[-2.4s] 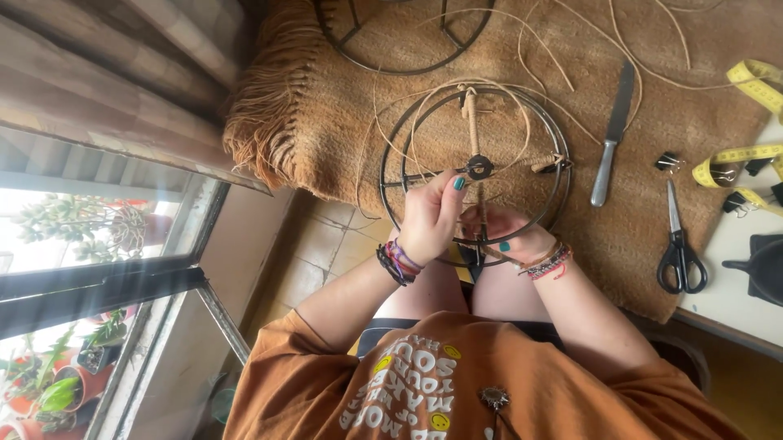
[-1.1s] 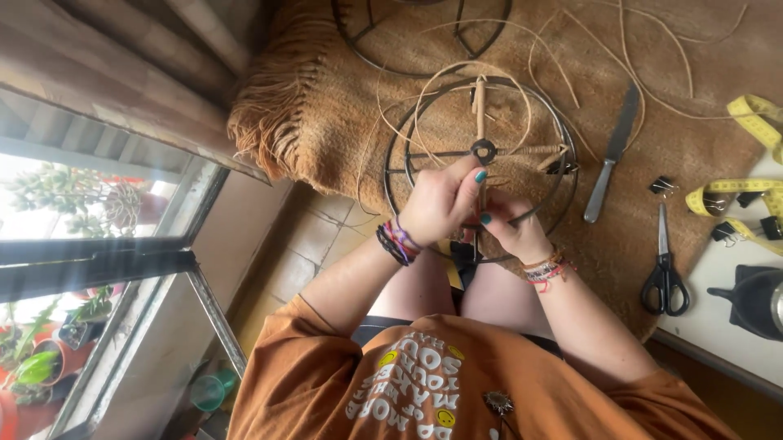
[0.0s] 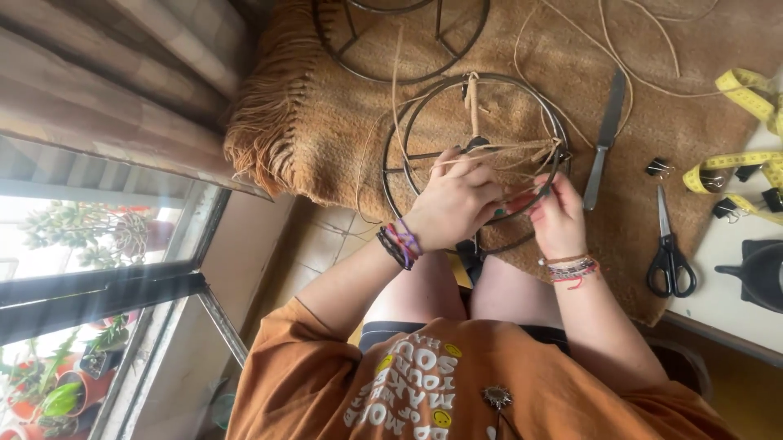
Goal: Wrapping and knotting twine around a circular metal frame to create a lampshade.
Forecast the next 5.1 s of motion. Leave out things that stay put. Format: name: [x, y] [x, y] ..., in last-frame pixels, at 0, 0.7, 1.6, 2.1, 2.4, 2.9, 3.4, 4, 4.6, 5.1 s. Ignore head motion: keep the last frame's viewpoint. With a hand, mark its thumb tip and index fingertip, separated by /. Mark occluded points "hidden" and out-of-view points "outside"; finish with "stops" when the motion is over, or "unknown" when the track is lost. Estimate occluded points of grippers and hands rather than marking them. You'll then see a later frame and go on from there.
long strand of tan twine: [502, 148] [483, 190] [443, 138] [516, 179] [506, 176] [466, 200] [479, 178] [499, 198] [464, 139] [507, 177]
left hand: [498, 206]/[493, 198] [448, 185]/[451, 203] [446, 175]/[449, 171] [493, 212]/[501, 196] [489, 215]/[485, 204] [431, 204]/[434, 214] [451, 188]/[459, 191] [449, 215]/[456, 237] [458, 242]/[453, 234] [485, 231]/[486, 211]
right hand: [541, 181]/[533, 177] [491, 237]/[463, 205] [495, 215]/[476, 220] [490, 210]/[482, 220] [499, 207]/[498, 211] [494, 208]/[477, 226] [491, 212]/[470, 221] [492, 210]/[472, 228] [499, 210]/[479, 217] [504, 208]/[487, 220]

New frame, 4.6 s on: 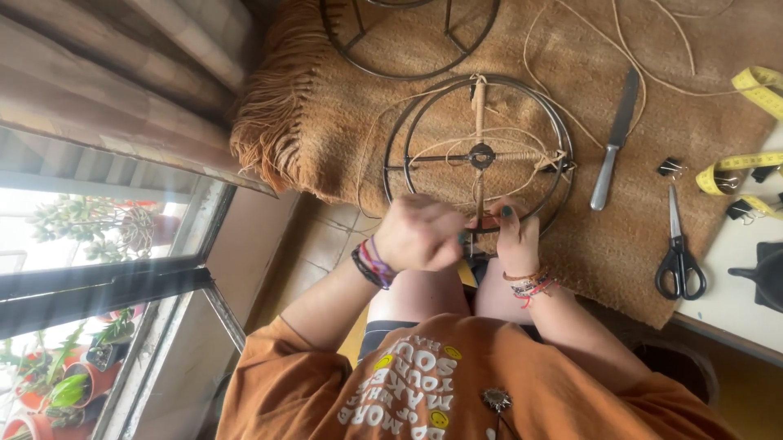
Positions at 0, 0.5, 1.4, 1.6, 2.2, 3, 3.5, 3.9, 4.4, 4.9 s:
long strand of tan twine: [471, 137] [514, 176] [433, 169] [481, 233] [478, 200] [471, 102] [491, 270] [471, 270] [455, 211] [449, 222]
left hand: [463, 242]/[457, 233] [490, 231]/[492, 210] [505, 214]/[497, 207] [507, 224]/[495, 224] [474, 197]/[470, 201] [447, 125]/[459, 131] [503, 212]/[502, 208] [476, 235]/[467, 247] [473, 200]/[467, 197] [467, 197]/[465, 195]
right hand: [504, 209]/[484, 216] [510, 208]/[492, 219] [517, 207]/[495, 221] [519, 207]/[502, 220] [514, 217]/[485, 213] [502, 213]/[475, 228] [511, 208]/[505, 211] [519, 213]/[517, 206] [514, 217]/[485, 219] [500, 225]/[484, 225]

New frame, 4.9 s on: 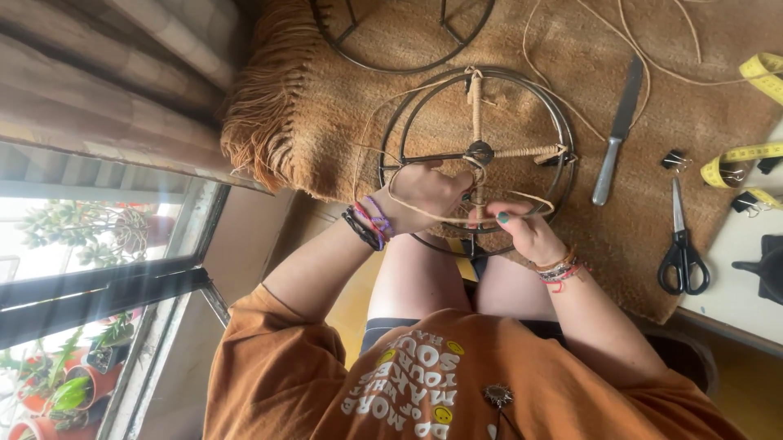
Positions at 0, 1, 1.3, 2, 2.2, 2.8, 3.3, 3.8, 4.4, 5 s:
circular metal lampshade frame with twine-wrapped spokes: [478, 154] [474, 144] [478, 148] [488, 145] [485, 145] [472, 151] [480, 147] [503, 147] [485, 148] [491, 146]
long strand of tan twine: [440, 218] [473, 256] [470, 257] [480, 277] [520, 215] [474, 143] [408, 100] [434, 98] [419, 122] [434, 113]
black binder clip: [673, 160] [673, 160] [673, 160] [673, 160] [673, 160] [673, 160] [673, 160] [697, 160] [507, 211] [518, 218]
left hand: [458, 192]/[456, 190] [492, 209]/[484, 209] [492, 213]/[491, 212] [487, 225]/[474, 226] [483, 223]/[480, 222] [469, 215]/[464, 217] [477, 205]/[476, 207] [494, 195]/[490, 208] [484, 192]/[480, 200] [491, 192]/[486, 193]
right hand: [494, 219]/[478, 220] [498, 208]/[482, 206] [484, 211]/[476, 201] [541, 220]/[557, 182] [586, 210]/[589, 226] [481, 46]/[463, 29] [574, 195]/[577, 167] [702, 162]/[722, 166] [524, 218]/[521, 214] [542, 230]/[517, 211]

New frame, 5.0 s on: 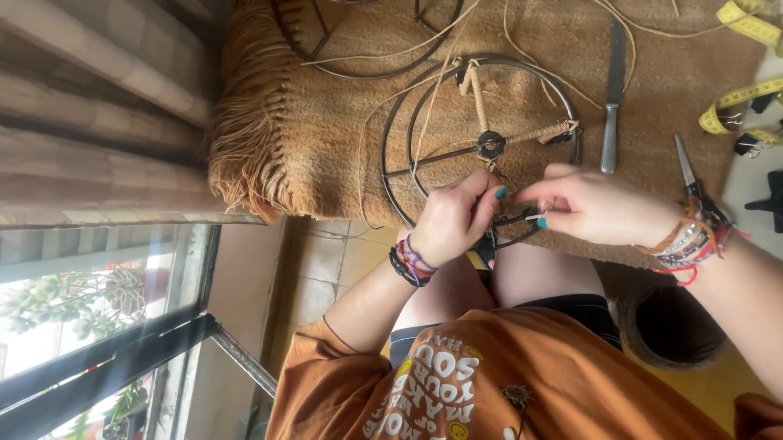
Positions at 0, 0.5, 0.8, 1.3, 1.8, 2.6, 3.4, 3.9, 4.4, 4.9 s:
circular metal lampshade frame with twine-wrapped spokes: [489, 145] [496, 143] [495, 145] [500, 148] [486, 157] [479, 146] [471, 149] stops
long strand of tan twine: [426, 122] [430, 120] [430, 117] [435, 119] [428, 107] [351, 157] [511, 174] [494, 159] [385, 253] [330, 187]
black binder clip: [531, 214] [528, 189] [519, 206] [514, 217] [490, 223] stops
left hand: [499, 192]/[494, 194] [503, 195]/[499, 193] [506, 189]/[501, 200] [511, 191]/[505, 201] [432, 172]/[392, 131] [380, 186]/[391, 178] [456, 187]/[445, 192] [358, 200]/[364, 177] [455, 273]/[481, 241] [454, 198]/[459, 171]
right hand: [553, 219]/[523, 204] [542, 195]/[515, 182] [540, 209]/[533, 201] [528, 216]/[520, 214] [564, 164]/[553, 156] [506, 166]/[511, 148] [597, 146]/[597, 155] [624, 146]/[639, 144] [471, 237]/[453, 234] [501, 147]/[488, 139]

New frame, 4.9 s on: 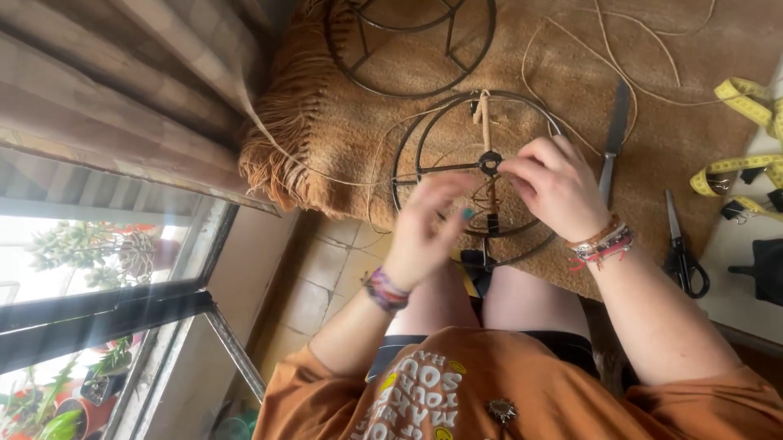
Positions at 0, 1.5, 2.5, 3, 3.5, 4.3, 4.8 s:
long strand of tan twine: [355, 183] [421, 160] [511, 189] [499, 194] [532, 230] [486, 193] [482, 196]
left hand: [467, 207]/[476, 184] [502, 222]/[497, 220] [415, 188]/[419, 182] [368, 186]/[368, 177] [386, 195]/[401, 164] [469, 196]/[475, 194] [468, 183]/[476, 184]
right hand: [515, 175]/[504, 166] [523, 205]/[529, 196] [609, 186]/[616, 186] [565, 216]/[549, 209] [520, 176]/[518, 180] [528, 182]/[502, 181] [494, 203]/[493, 190]

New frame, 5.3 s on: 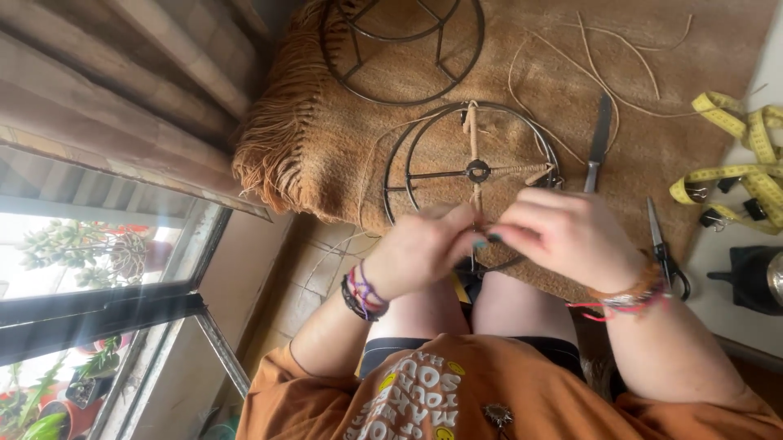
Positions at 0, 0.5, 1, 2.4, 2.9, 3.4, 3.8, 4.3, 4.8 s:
long strand of tan twine: [477, 222] [454, 205] [450, 206] [489, 211] [470, 213] [466, 249] [490, 211] [510, 200] [500, 206]
left hand: [481, 238]/[480, 224] [460, 249]/[475, 238] [444, 187]/[429, 170] [430, 216]/[437, 216] [430, 233]/[427, 231] [460, 257]/[453, 186] [363, 219]/[355, 162] [448, 211]/[449, 208] [425, 225]/[424, 220]
right hand: [501, 225]/[512, 229] [496, 232]/[513, 232] [426, 294]/[413, 281] [535, 199]/[545, 205] [521, 212]/[525, 214] [493, 246]/[493, 247] [527, 210]/[518, 189] [574, 184]/[573, 189] [569, 177]/[582, 193]

